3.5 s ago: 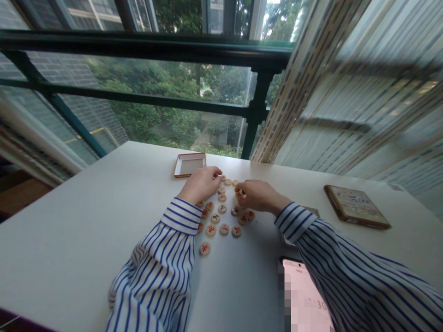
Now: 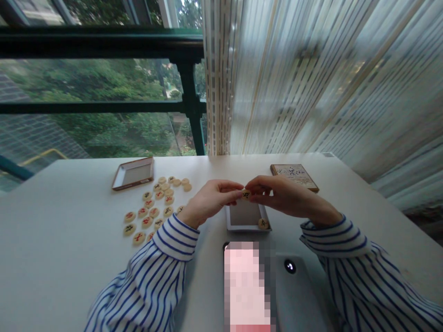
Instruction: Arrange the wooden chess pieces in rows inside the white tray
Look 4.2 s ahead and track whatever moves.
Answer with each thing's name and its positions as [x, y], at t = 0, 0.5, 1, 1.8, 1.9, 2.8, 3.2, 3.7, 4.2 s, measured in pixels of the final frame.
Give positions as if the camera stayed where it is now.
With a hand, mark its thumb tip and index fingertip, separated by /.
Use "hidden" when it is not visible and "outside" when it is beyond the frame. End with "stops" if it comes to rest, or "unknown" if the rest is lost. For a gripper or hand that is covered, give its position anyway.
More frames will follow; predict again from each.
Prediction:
round wooden chess piece with dark character: [246, 194] [246, 194] [247, 193] [247, 193] [247, 195] [248, 203] [253, 212] [251, 220] [251, 221]
left hand: [246, 193]/[247, 189] [245, 192]/[247, 193] [246, 193]/[249, 191] [245, 193]/[246, 194] [245, 194]/[246, 195] [237, 193]/[237, 195] [229, 195]/[226, 192] [229, 199]/[227, 197] [228, 199]/[227, 195]
right hand: [252, 199]/[246, 193] [253, 198]/[246, 193] [253, 195]/[246, 190] [249, 199]/[244, 194] [249, 199]/[244, 195] [254, 208]/[248, 206] [259, 218]/[255, 219] [257, 223]/[255, 224] [255, 225]/[256, 226]

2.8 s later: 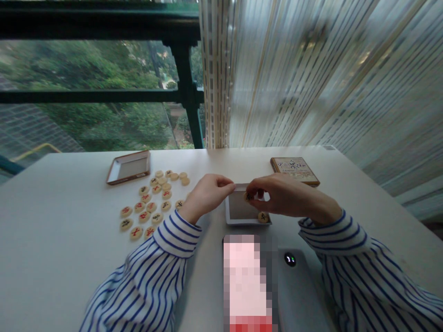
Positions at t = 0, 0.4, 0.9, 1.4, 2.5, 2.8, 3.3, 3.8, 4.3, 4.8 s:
round wooden chess piece with dark character: [248, 196] [253, 206] [251, 214] [251, 215] stops
left hand: [236, 186]/[236, 189] [228, 189]/[225, 186] [228, 193]/[226, 191] stops
right hand: [254, 202]/[248, 200] [260, 212]/[255, 212] [257, 217]/[255, 217] [254, 218]/[255, 220] [258, 210]/[251, 215] [259, 211]/[252, 217] stops

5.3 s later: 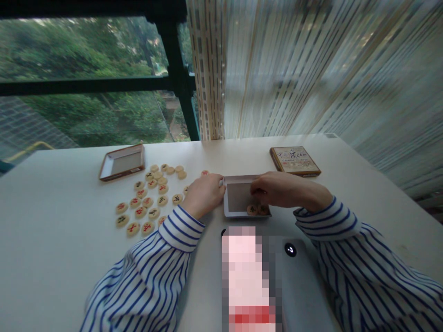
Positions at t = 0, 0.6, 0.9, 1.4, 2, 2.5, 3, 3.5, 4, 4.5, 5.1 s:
left hand: [226, 185]/[224, 181] [226, 185]/[224, 183] [226, 185]/[224, 182] [226, 185]/[224, 181] [227, 185]/[224, 181] [227, 185]/[224, 181] [227, 185]/[224, 181] [220, 180]/[217, 174] [198, 162]/[199, 155] [148, 150]/[151, 146] [158, 163]/[160, 155]
right hand: [259, 195]/[257, 199] [266, 191]/[264, 196] [266, 201]/[261, 205] [267, 203]/[262, 208] [267, 204]/[263, 208] [266, 201]/[263, 206] [267, 200]/[268, 206] [259, 188]/[259, 189] [249, 176]/[249, 180] [228, 164]/[226, 165] [190, 163]/[192, 165]

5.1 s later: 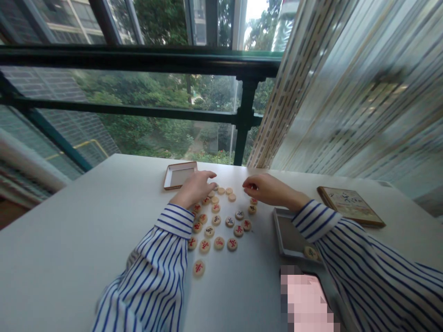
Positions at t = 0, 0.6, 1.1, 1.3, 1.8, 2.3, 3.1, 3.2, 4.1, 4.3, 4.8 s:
round wooden chess piece with dark character: [215, 187] [214, 187] [215, 187] [215, 187] [215, 185] [217, 181] [224, 178] [226, 178] [245, 188] [252, 190] [270, 196]
left hand: [216, 183]/[216, 176] [218, 186]/[218, 181] [218, 186]/[219, 184] [218, 186]/[219, 184] [218, 184]/[219, 179] [221, 181]/[222, 176] [227, 181]/[229, 174] [229, 181]/[230, 174] [249, 193]/[250, 181] [255, 195]/[256, 183] [273, 202]/[273, 188]
right hand: [246, 190]/[245, 191] [235, 188]/[232, 189] [236, 188]/[235, 191] [237, 188]/[235, 191] [239, 189]/[237, 191] [243, 188]/[241, 189] [258, 187]/[254, 190] [261, 188]/[256, 190] [285, 193]/[277, 192] [291, 194]/[282, 194] [308, 201]/[296, 201]

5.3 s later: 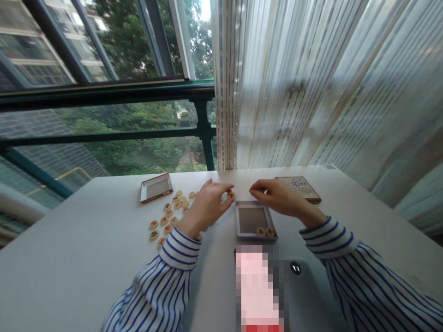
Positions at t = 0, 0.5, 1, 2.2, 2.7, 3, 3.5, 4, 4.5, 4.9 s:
round wooden chess piece with dark character: [230, 194] [240, 195] [245, 199] [247, 198] [246, 199] [247, 201] [247, 199] stops
left hand: [235, 198]/[236, 187] [245, 199]/[246, 191] [247, 203]/[248, 195] [247, 200]/[247, 198] [245, 199]/[246, 198] [247, 201]/[249, 200] [248, 204]/[248, 196] [246, 201]/[245, 194] [245, 197]/[244, 192] [245, 196]/[244, 194]
right hand: [253, 192]/[250, 195] [254, 193]/[252, 197] [251, 197]/[250, 199] stops

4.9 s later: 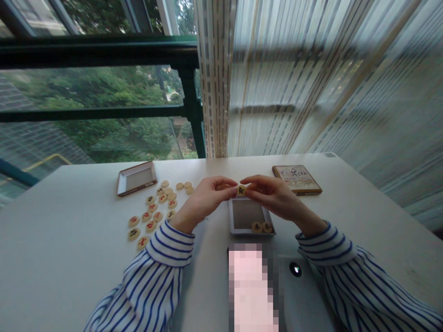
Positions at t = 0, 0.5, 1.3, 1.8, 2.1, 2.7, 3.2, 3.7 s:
round wooden chess piece with dark character: [241, 190] [240, 192] [241, 200] [242, 207] [245, 213] [245, 225] stops
left hand: [241, 190]/[239, 186] [240, 190]/[240, 187] [239, 198]/[240, 194] [234, 198]/[235, 196] [229, 200]/[231, 194] [231, 207]/[234, 197] stops
right hand: [246, 193]/[240, 185] [245, 198]/[240, 192] [245, 205]/[239, 200] [247, 211]/[242, 209] [252, 219]/[246, 218] [250, 228]/[250, 228] [251, 228]/[249, 229] [249, 221]/[251, 226]

